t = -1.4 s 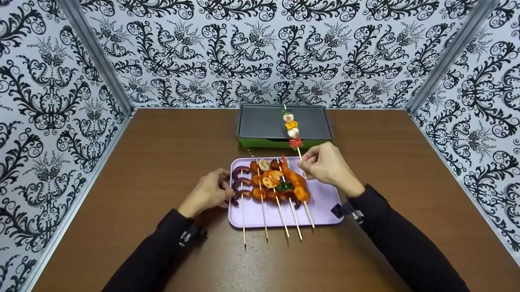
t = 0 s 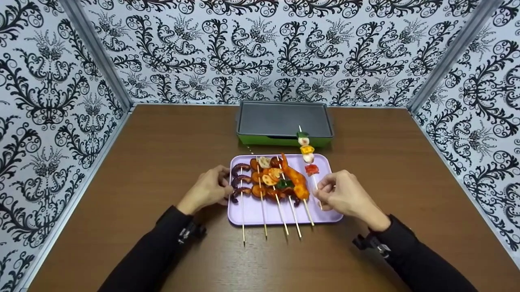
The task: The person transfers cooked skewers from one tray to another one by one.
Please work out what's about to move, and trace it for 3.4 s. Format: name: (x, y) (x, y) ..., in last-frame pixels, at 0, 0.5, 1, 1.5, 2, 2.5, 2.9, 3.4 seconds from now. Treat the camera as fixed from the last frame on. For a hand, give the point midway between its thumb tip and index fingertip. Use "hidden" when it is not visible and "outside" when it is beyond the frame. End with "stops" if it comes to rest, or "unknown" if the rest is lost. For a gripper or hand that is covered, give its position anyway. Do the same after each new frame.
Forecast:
colorful vegetable skewer: (310, 161) (314, 169) (313, 178) (314, 183) (314, 187) stops
right hand: (319, 198) (324, 207) (326, 215) (326, 220) (325, 222) (327, 224) (324, 223) (324, 219)

